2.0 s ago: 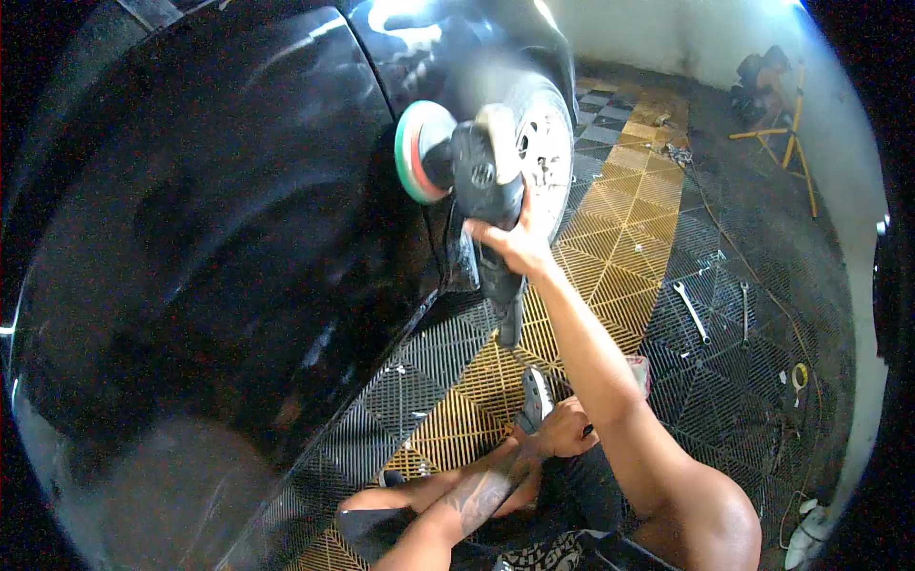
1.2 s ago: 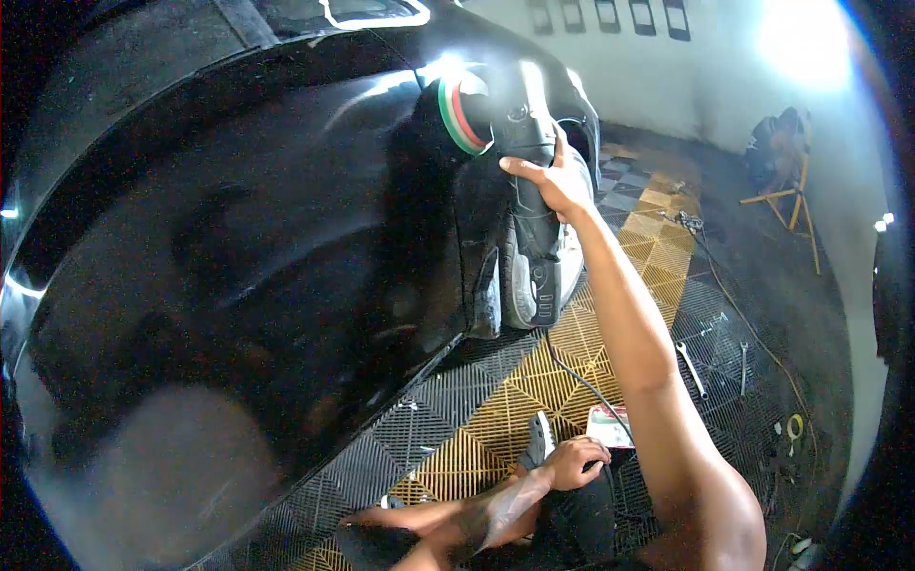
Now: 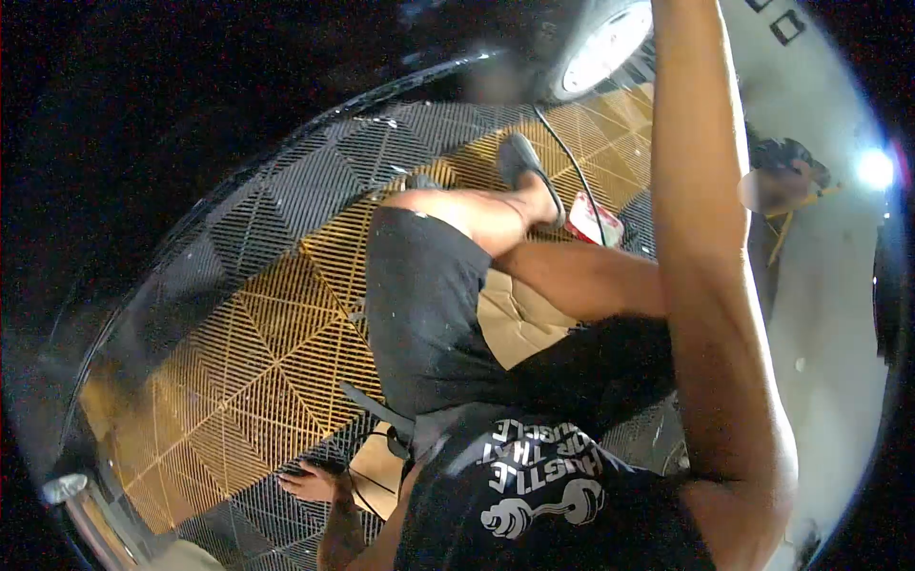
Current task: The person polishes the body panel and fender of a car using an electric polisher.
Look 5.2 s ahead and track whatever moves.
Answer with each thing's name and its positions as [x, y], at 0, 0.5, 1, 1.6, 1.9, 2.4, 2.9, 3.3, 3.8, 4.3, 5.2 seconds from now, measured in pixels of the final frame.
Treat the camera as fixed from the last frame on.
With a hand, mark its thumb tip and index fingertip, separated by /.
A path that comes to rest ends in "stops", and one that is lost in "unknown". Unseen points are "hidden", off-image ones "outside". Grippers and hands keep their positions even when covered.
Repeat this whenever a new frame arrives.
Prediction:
black electric polisher with green and red pad: outside hidden hidden outside outside outside outside outside outside [628, 2] outside
red and white tray of polishing compound: [595, 223] [595, 223] [595, 223] [595, 223] [595, 223] [595, 223] [595, 223] [595, 223] [595, 223] [595, 223] [648, 233]
left hand: [300, 461]/[277, 475] [295, 394]/[266, 399] unknown

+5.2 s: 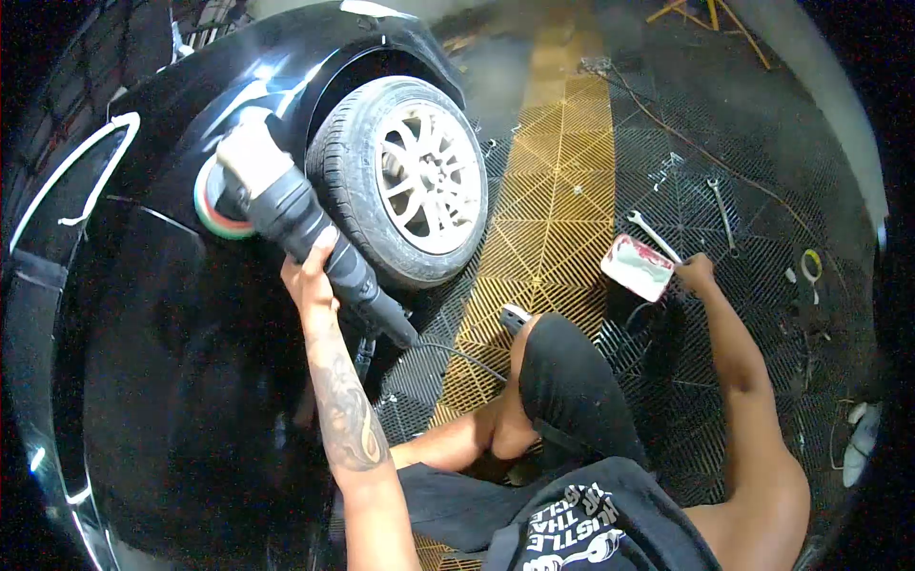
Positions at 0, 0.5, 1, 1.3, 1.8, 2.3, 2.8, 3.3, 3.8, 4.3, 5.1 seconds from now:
black electric polisher with green and red pad: [303, 228] [280, 200] [251, 214] [290, 195] [356, 143] [359, 124] [381, 90] [370, 103] [381, 94] [389, 88] [391, 88]
left hand: [328, 231]/[317, 223] [304, 202]/[299, 197] [161, 246]/[155, 223] [204, 129]/[190, 107] [301, 67]/[292, 55] [316, 28]/[322, 29] [356, 5]/[365, 9] [345, 11]/[347, 14] [362, 6]/[363, 9] [337, 11]/[350, 4] [360, 25]/[363, 21]
right hand: [667, 259]/[678, 267] [350, 292]/[354, 250] [333, 274]/[322, 241] [366, 260]/[348, 230] [400, 215]/[391, 166] [397, 200]/[390, 160] [411, 153]/[409, 134] [404, 171]/[401, 145] [414, 151]/[412, 132] [454, 145]/[426, 133] [418, 161]/[412, 135]

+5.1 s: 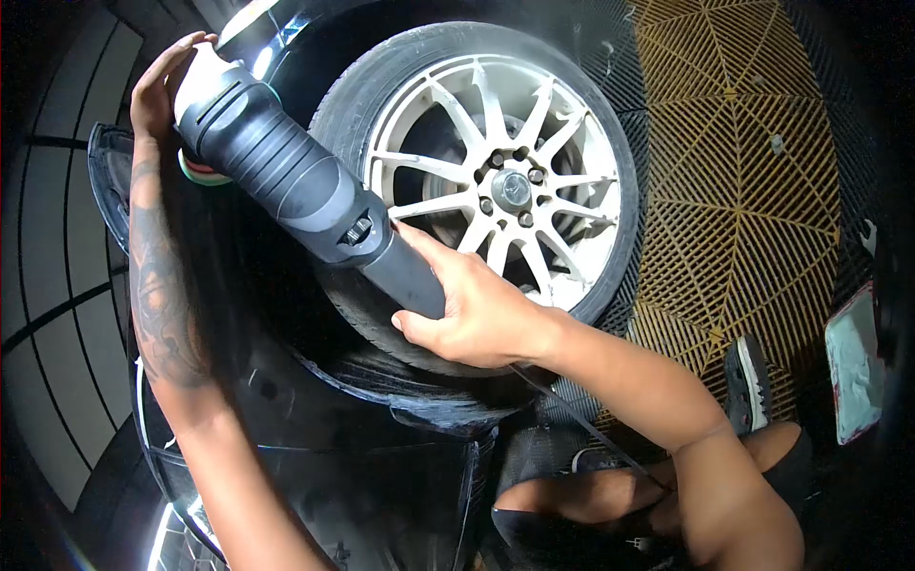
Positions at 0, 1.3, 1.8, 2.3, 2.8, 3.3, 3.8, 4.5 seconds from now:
black electric polisher with green and red pad: [293, 171] [271, 182] [300, 125] [260, 203] [269, 177] [257, 225] [252, 211] [258, 217]
left hand: [186, 118]/[201, 89] [169, 109]/[187, 80] [175, 49]/[191, 24] [165, 163]/[183, 126] [159, 128]/[176, 93] [128, 153]/[151, 107] [134, 109]/[169, 80] [133, 119]/[160, 99]
right hand: [405, 321]/[389, 233] [393, 317]/[386, 222] [414, 252]/[392, 206] [346, 274]/[377, 216] [356, 277]/[383, 205] [362, 334]/[374, 237] [359, 343]/[370, 236] [357, 286]/[373, 232]

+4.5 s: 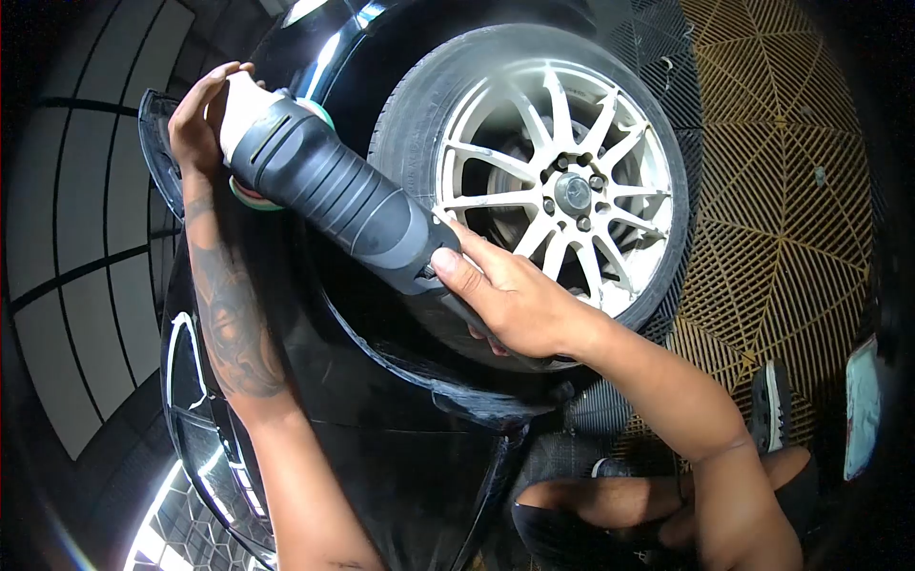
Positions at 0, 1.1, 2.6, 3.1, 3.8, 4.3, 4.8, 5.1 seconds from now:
black electric polisher with green and red pad: [336, 188] [337, 214] [341, 211] [336, 211] [328, 234] [330, 255] [324, 269] [331, 247]
left hand: [205, 79]/[235, 64] [194, 114]/[222, 90] [198, 92]/[231, 71] [200, 101]/[223, 75] [184, 129]/[211, 107] [180, 158]/[206, 130] [171, 176]/[199, 149] [178, 141]/[209, 117]
right hand: [439, 265]/[448, 217] [464, 334]/[448, 229] [461, 329]/[445, 231] [430, 291]/[445, 230] [426, 315]/[445, 245] [427, 334]/[443, 258] [425, 353]/[441, 268] [428, 358]/[440, 254]

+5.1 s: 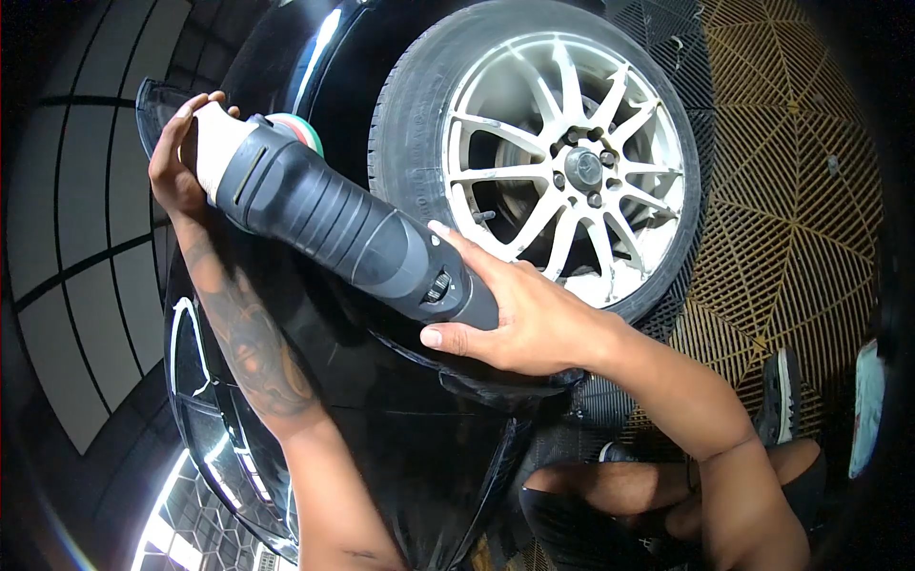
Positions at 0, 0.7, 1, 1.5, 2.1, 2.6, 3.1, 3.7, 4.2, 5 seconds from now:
black electric polisher with green and red pad: [332, 221] [337, 262] [317, 321] [329, 279] [335, 251] [331, 261] [329, 273] [337, 317] [323, 323] [267, 295]
left hand: [172, 120]/[204, 94] [184, 205]/[189, 185] [164, 253]/[180, 224] [168, 170]/[195, 136] [183, 149]/[207, 109] [165, 156]/[197, 118] [165, 176]/[187, 141] [161, 241]/[184, 203] [160, 217]/[187, 177] [150, 178]/[179, 151]
right hand: [436, 337]/[448, 227] [511, 338]/[451, 250] [464, 396]/[426, 296] [448, 389]/[442, 283] [424, 352]/[454, 260] [422, 366]/[450, 267] [450, 376]/[450, 275] [477, 387]/[440, 294] [454, 416]/[440, 317] [397, 463]/[397, 310]

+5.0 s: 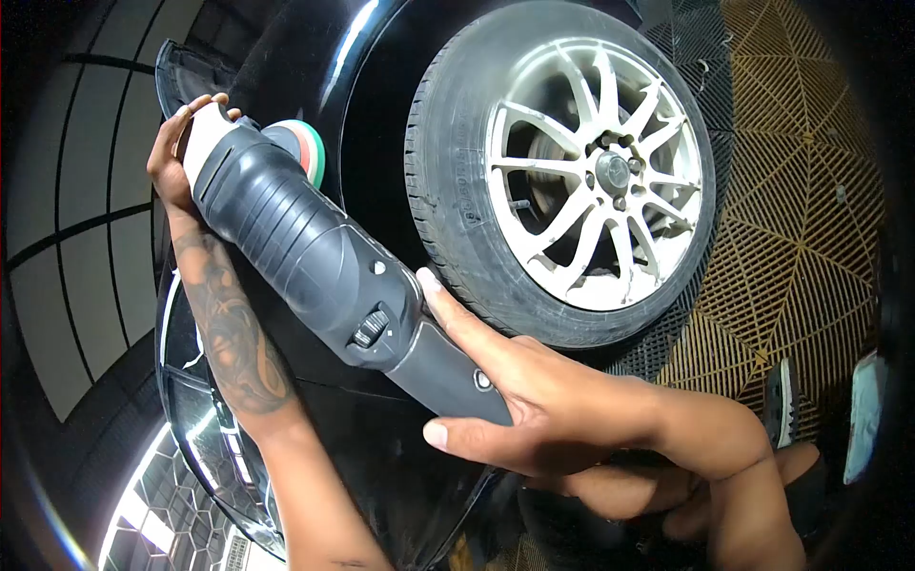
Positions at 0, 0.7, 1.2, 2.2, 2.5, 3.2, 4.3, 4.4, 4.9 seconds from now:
black electric polisher with green and red pad: [300, 250] [312, 233] [339, 190] [380, 196] [397, 136] [376, 158] [387, 288] [389, 298] [413, 299]
left hand: [176, 118]/[212, 95] [184, 103]/[218, 79] [215, 92]/[249, 61] [242, 88]/[265, 45] [266, 52]/[294, 21] [246, 45]/[273, 22] [237, 220]/[250, 197] [230, 230]/[244, 207] [373, 462]/[356, 426]
right hand: [446, 443]/[449, 278] [455, 412]/[449, 269] [460, 386]/[460, 243] [448, 337]/[477, 263] [472, 263]/[481, 190] [475, 295]/[488, 224] [518, 373]/[541, 312] [522, 368]/[530, 324] [536, 370]/[534, 312]

